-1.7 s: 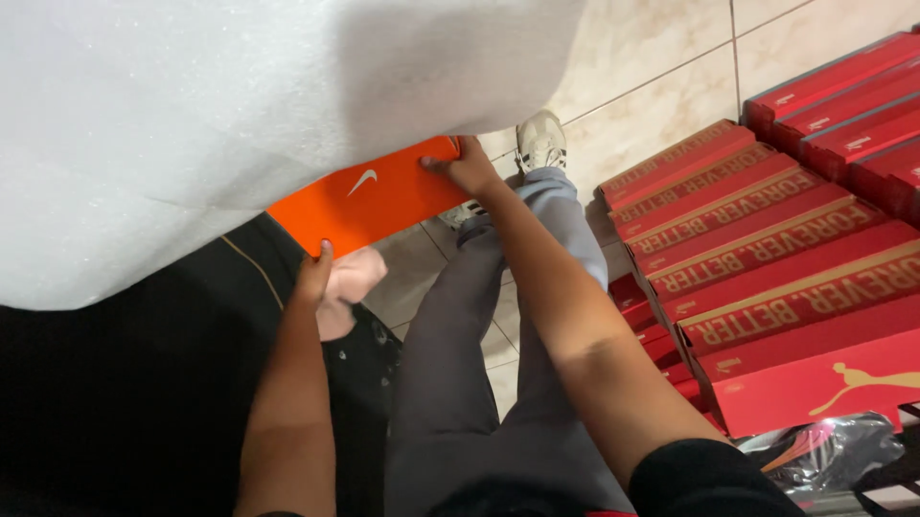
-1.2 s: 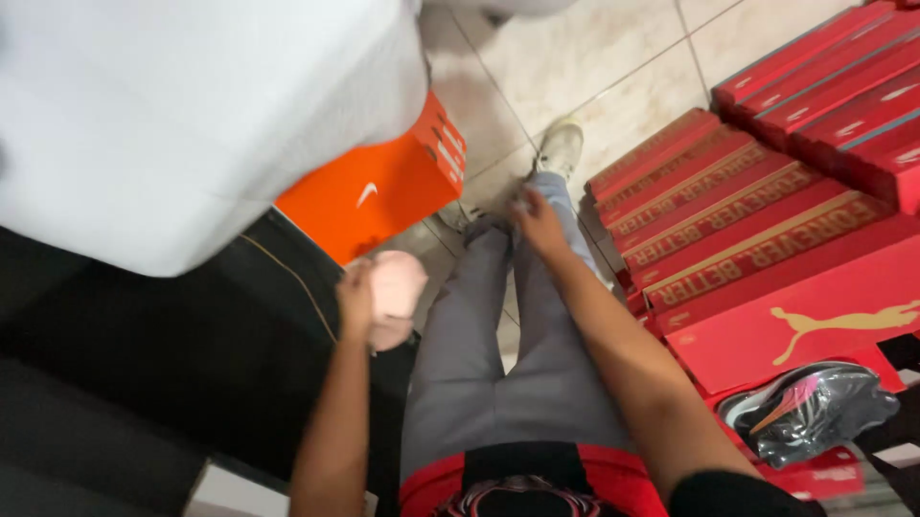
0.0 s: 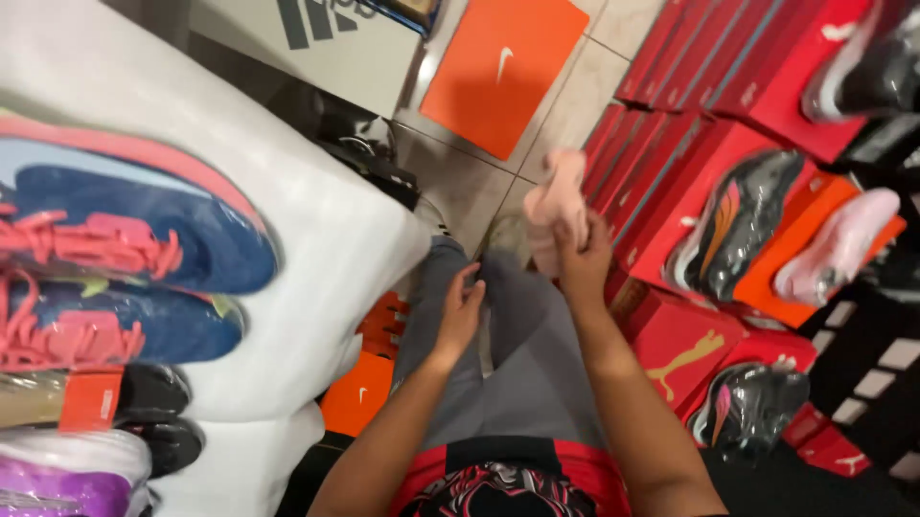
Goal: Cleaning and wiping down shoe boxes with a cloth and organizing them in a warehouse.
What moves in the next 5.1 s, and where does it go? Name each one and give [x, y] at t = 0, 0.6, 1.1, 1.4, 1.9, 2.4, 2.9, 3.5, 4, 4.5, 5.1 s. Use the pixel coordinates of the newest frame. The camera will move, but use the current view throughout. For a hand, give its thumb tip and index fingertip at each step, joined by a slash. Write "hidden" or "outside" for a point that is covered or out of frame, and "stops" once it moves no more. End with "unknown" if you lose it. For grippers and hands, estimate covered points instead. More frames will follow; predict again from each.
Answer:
pink cloth: [556, 205] [516, 40] [508, 9] [498, 85] [508, 95] [489, 101] [460, 91] [483, 114] [500, 85] [501, 7] [475, 83]
orange Nike shoe box: [503, 66] [488, 46] [483, 44] [482, 33] [484, 37] [484, 39] [484, 37] [484, 40] [492, 34] [487, 33] [486, 45]
left hand: [484, 283]/[480, 264] [462, 144]/[440, 139] [448, 135]/[432, 131] [449, 128]/[432, 132] [452, 135]/[435, 139] [448, 134]/[432, 134] [449, 136]/[430, 131] [418, 146]/[417, 146] [459, 133]/[446, 128] [458, 134]/[448, 128] [471, 137]/[461, 135]
right hand: [553, 229]/[575, 212] [483, 66]/[493, 18] [480, 28]/outside [486, 105]/[479, 76] [496, 126]/[485, 89] [476, 129]/[463, 93] [445, 118]/[433, 87] [472, 143]/[463, 111] [483, 110]/[486, 70] [478, 8]/outside [469, 58]/[479, 52]

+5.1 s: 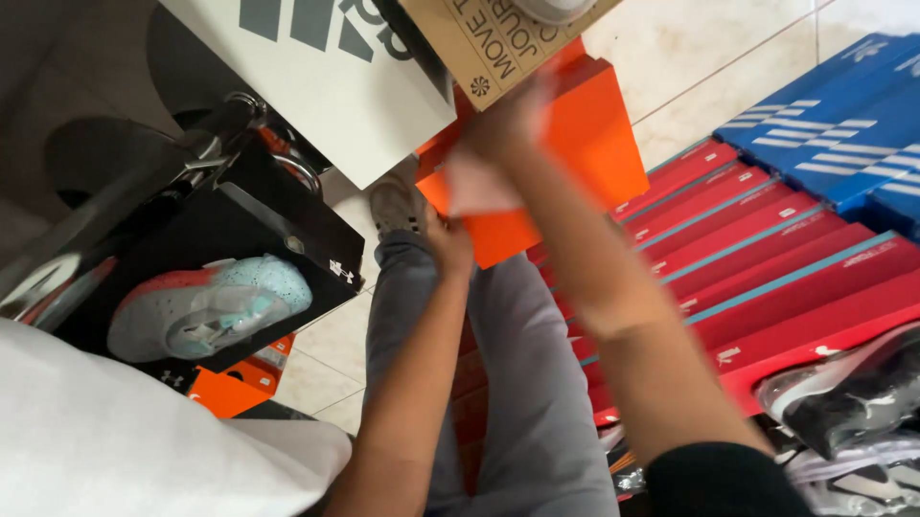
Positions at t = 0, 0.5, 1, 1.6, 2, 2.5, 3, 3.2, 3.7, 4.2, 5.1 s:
pink cloth: [492, 161] [561, 119] [573, 113] [606, 146] [595, 142] [596, 137] [582, 125] [616, 183] [550, 188] [522, 201] [527, 184]
orange Nike shoe box: [535, 165] [531, 174] [528, 179] [531, 159] [522, 156] [526, 158] [520, 155] [524, 159] [529, 152] [529, 147] [525, 139]
left hand: [454, 209]/[444, 197] [457, 209]/[439, 201] [453, 210]/[438, 203] [450, 211]/[446, 198] [444, 209]/[440, 200] [445, 210]/[430, 191] [449, 202]/[426, 187] [447, 201]/[424, 186] [439, 202]/[414, 186] [444, 194]/[400, 166] [488, 171]/[498, 111]
right hand: [500, 130]/[514, 126] [541, 65]/[542, 54] [542, 76]/[557, 64] [587, 132]/[619, 98] [603, 108]/[611, 90] [594, 118]/[602, 84] [576, 104]/[599, 64] [606, 152]/[622, 127] [510, 187]/[538, 146] [475, 199]/[510, 173] [575, 158]/[596, 159]

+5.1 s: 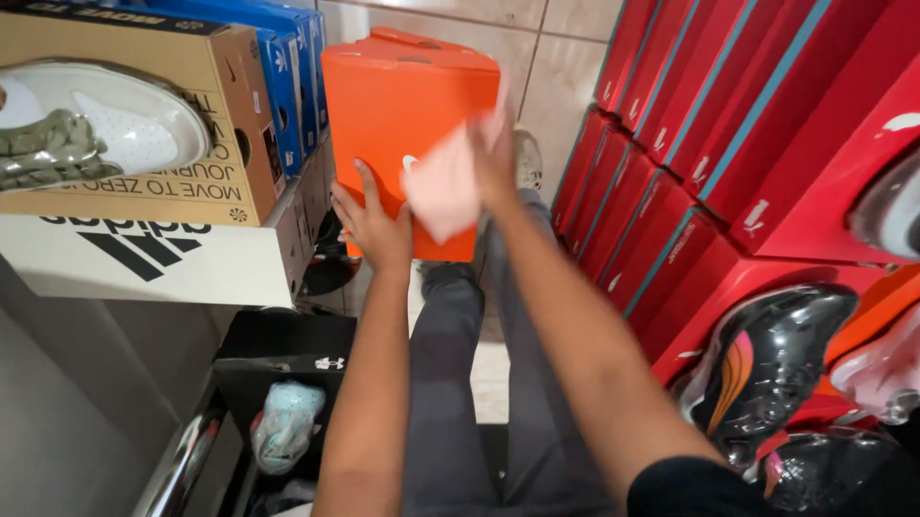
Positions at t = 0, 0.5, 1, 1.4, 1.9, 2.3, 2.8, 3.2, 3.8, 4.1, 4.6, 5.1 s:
pink cloth: [451, 180] [452, 206] [447, 249] [452, 168] [461, 227] [458, 239] [433, 242] [464, 177] [394, 182] [462, 65] [449, 61] [416, 189]
orange Nike shoe box: [411, 152] [410, 150] [406, 141] [413, 140] [426, 150] [428, 141] [436, 149] [442, 146] [437, 126] [437, 132] [434, 130] [419, 123]
left hand: [409, 199]/[361, 160] [413, 196]/[358, 158] [414, 192]/[355, 154] [409, 199]/[360, 159] [421, 196]/[365, 155] [422, 196]/[369, 154] [427, 198]/[372, 155] [424, 206]/[381, 157] [463, 247]/[434, 230] [462, 240]/[426, 221] [462, 241]/[426, 221] [471, 215]/[435, 190]
right hand: [469, 124]/[504, 98] [463, 142]/[496, 129] [455, 193]/[487, 182] [471, 112]/[500, 91] [489, 232]/[474, 212] [489, 245]/[476, 227] [501, 249]/[494, 235] [462, 201]/[490, 178] [405, 201]/[397, 149] [461, 98]/[475, 40] [441, 84]/[458, 24] [458, 125]/[456, 78]

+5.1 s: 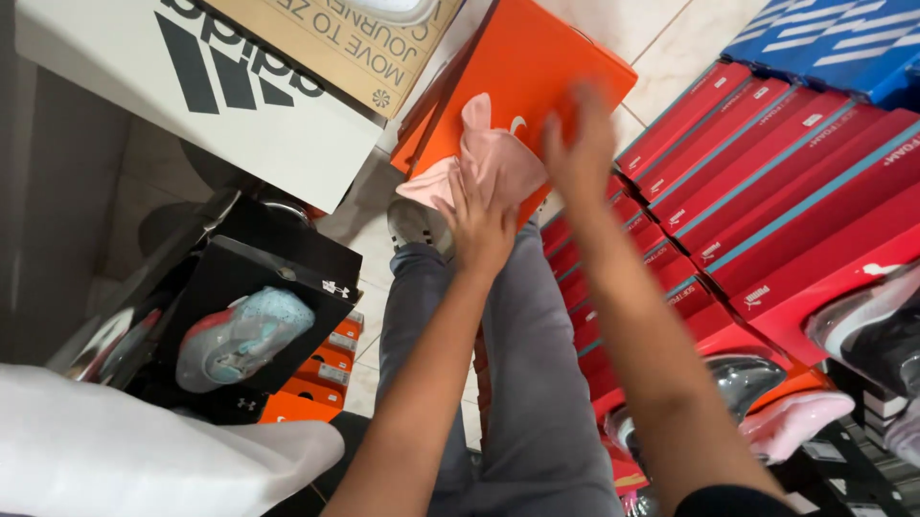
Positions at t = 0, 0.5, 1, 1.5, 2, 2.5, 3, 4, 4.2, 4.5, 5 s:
pink cloth: [479, 162] [538, 55] [484, 66] [430, 124] [424, 212] [473, 239] [492, 245] [453, 211] [450, 229] [476, 122] [470, 132]
orange Nike shoe box: [517, 108] [488, 138] [494, 143] [494, 145] [495, 147] [509, 133] [514, 132] [511, 132] [509, 136] [499, 130] [491, 125]
left hand: [514, 208]/[500, 171] [545, 67]/[530, 24] [492, 48]/[488, 57] [425, 123]/[422, 123] [406, 197]/[421, 194] [442, 210]/[447, 212] [475, 212]/[450, 212] [423, 184]/[424, 170] [432, 219]/[431, 213] [466, 180]/[431, 154] [434, 187]/[386, 159]
right hand: [548, 127]/[574, 89] [550, 128]/[589, 89] [545, 124]/[585, 87] [553, 130]/[588, 90] [562, 129]/[600, 89] [570, 115]/[614, 81] [570, 112]/[611, 76] [574, 117]/[615, 81] [570, 115]/[612, 78] [574, 119]/[621, 81] [456, 168]/[464, 122]

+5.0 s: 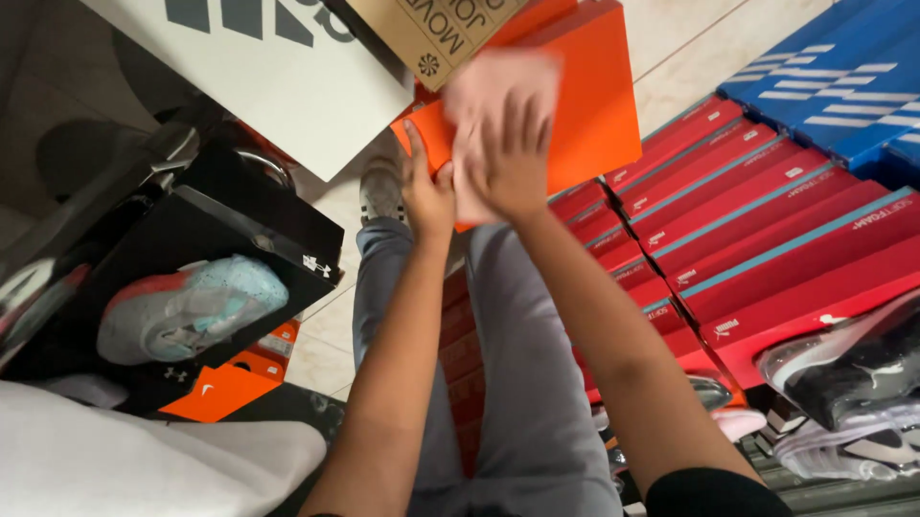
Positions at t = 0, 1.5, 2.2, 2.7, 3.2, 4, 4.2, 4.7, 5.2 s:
pink cloth: [499, 122] [594, 107] [614, 96] [693, 172] [640, 282] [571, 228] [549, 262] [553, 262] [583, 256]
orange Nike shoe box: [525, 119] [523, 121] [520, 123] [538, 170] [537, 187] [543, 167] [546, 166] [543, 164] [547, 172]
left hand: [448, 172]/[408, 132] [420, 166]/[402, 138] [418, 168]/[401, 141] [406, 282]/[429, 263] [486, 290]/[473, 271] [477, 290]/[478, 274] stops
right hand: [475, 156]/[495, 110] [554, 119]/[583, 85] [657, 70]/[659, 57] [731, 179]/[718, 173] [626, 278]/[631, 246] [531, 249]/[542, 206] [533, 296]/[525, 247] [537, 301]/[526, 249] [545, 294]/[545, 242]

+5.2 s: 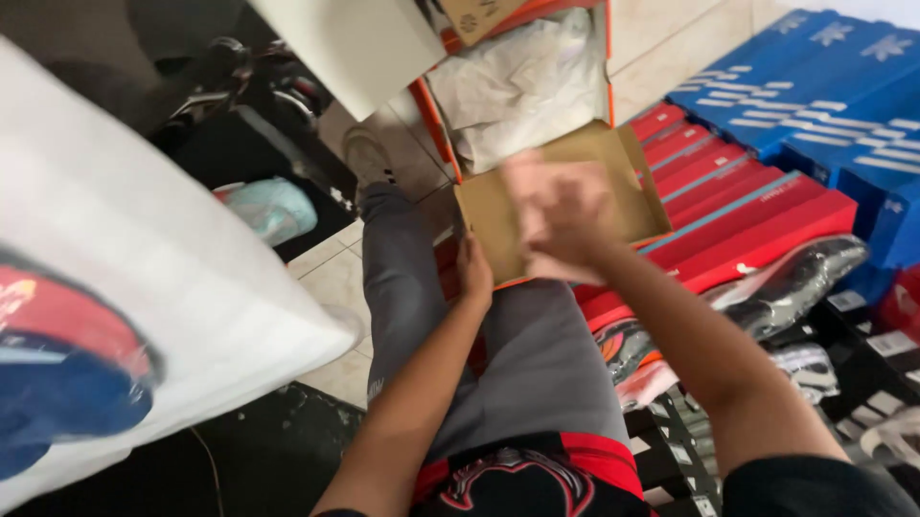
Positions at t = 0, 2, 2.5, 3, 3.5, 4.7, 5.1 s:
pink cloth: [561, 213] [498, 239] [653, 161] [564, 134] [650, 255] [486, 476] outside
orange Nike shoe box: [535, 136] [535, 134] [524, 113] [504, 111] [592, 203] outside outside
left hand: [470, 236]/[471, 229] [470, 234]/[466, 225] [424, 165]/[452, 181] [440, 119]/[415, 114] [509, 219]/[461, 172] outside outside
right hand: [526, 246]/[528, 201] [504, 254]/[486, 236] [669, 157]/[662, 144] [580, 114]/[577, 111] [680, 251]/[671, 245] [435, 503]/[446, 422] outside

